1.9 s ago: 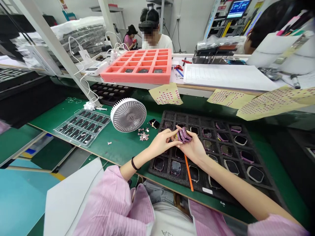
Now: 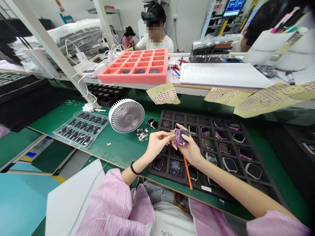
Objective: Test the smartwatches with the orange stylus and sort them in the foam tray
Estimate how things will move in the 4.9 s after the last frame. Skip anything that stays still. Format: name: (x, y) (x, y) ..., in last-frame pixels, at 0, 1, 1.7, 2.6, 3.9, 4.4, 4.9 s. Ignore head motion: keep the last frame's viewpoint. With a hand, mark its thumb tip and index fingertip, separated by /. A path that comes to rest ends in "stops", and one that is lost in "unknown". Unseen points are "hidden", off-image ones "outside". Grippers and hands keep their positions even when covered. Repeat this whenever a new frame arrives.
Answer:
left hand: (175, 136)/(174, 136) (179, 145)/(178, 132) (146, 138)/(148, 141) (175, 136)/(173, 138) (145, 135)/(147, 135) (175, 136)/(172, 137) (175, 133)/(176, 131)

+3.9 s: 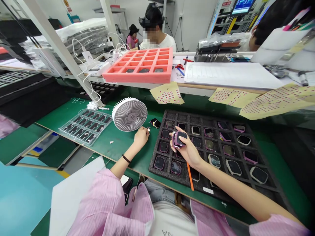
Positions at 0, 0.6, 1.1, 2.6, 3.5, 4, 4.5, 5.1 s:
stack of purple smartwatch cases: (179, 139) (180, 141) hidden (184, 137) (199, 129) (200, 131) (200, 135) (201, 136)
left hand: (148, 134)/(149, 135) (178, 136)/(174, 137) (178, 133)/(178, 131) (181, 141)/(182, 132) (199, 134)/(204, 125) (202, 137)/(207, 125) (205, 141)/(210, 128) (208, 143)/(210, 128)

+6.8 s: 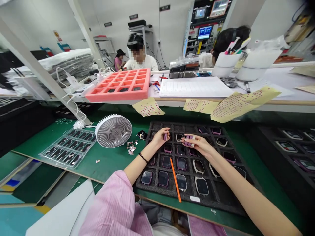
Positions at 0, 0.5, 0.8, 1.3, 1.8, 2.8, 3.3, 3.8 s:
stack of purple smartwatch cases: (188, 141) (186, 143) (187, 145) (186, 142) (173, 129) (185, 125) (179, 127) (179, 127)
purple smartwatch case: (166, 136) (165, 137) (165, 137) (167, 136) (158, 125) hidden hidden hidden
left hand: (169, 132)/(169, 129) (167, 134)/(168, 130) (168, 135)/(169, 131) (166, 134)/(170, 131) (159, 125)/(161, 124) (182, 130)/(184, 122) (173, 128)/(173, 120) (167, 127)/(169, 123)
right hand: (184, 140)/(184, 135) (183, 142)/(183, 137) (183, 144)/(184, 138) (182, 140)/(183, 136) (169, 129)/(170, 125) (187, 120)/(186, 117) (182, 123)/(181, 121) (174, 125)/(175, 121)

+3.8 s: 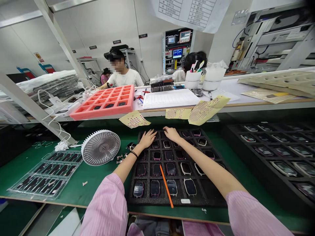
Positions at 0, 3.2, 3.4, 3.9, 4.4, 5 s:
stack of purple and silver smartwatch cases: hidden (193, 142) (191, 142) (164, 151) (148, 163) (148, 158)
left hand: (155, 137)/(157, 132) (197, 143)/(196, 139) (193, 146)/(193, 140) (170, 154)/(170, 144) (151, 171)/(151, 153) (124, 170)/(124, 170)
right hand: (162, 134)/(162, 130) (168, 132)/(168, 131) (172, 132)/(171, 132) (166, 148)/(161, 141) (141, 168)/(141, 158) (148, 152)/(140, 156)

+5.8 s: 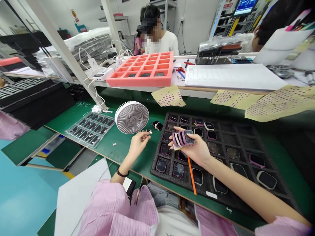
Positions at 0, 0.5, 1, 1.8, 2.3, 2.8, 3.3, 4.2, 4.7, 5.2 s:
left hand: (150, 138)/(151, 136) (173, 139)/(173, 135) (174, 139)/(175, 132) (178, 151)/(177, 134) (142, 145)/(143, 145) (174, 143)/(175, 140) (178, 142)/(178, 135) (147, 142)/(147, 142) (159, 138)/(160, 137) (178, 134)/(179, 132)
right hand: (186, 134)/(174, 127) (185, 140)/(177, 125) (185, 140)/(180, 125) (185, 141)/(180, 127) (185, 135)/(176, 130) (186, 137)/(178, 125) (185, 139)/(182, 127) (187, 135)/(182, 123) (185, 137)/(180, 124) (185, 138)/(185, 125)

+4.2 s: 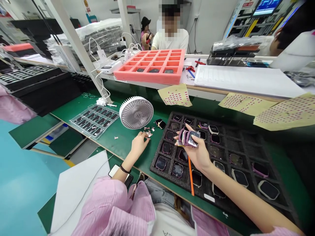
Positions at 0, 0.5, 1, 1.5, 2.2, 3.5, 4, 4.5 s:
stack of purple and silver smartwatch cases: (188, 138) (186, 139) (189, 141) (194, 138) (198, 142) (183, 140) (179, 157) (179, 160)
left hand: (148, 139)/(149, 139) (162, 136)/(163, 135) (182, 133)/(183, 131) (186, 136)/(188, 132) (186, 145)/(193, 134) (152, 135)/(155, 136) (178, 154)/(178, 155) (177, 157)/(176, 157)
right hand: (191, 135)/(187, 123) (189, 137)/(185, 123) (189, 138)/(189, 125) (193, 138)/(195, 124) (197, 140)/(199, 127) (185, 135)/(174, 130) (179, 147)/(171, 156) (178, 149)/(170, 162)

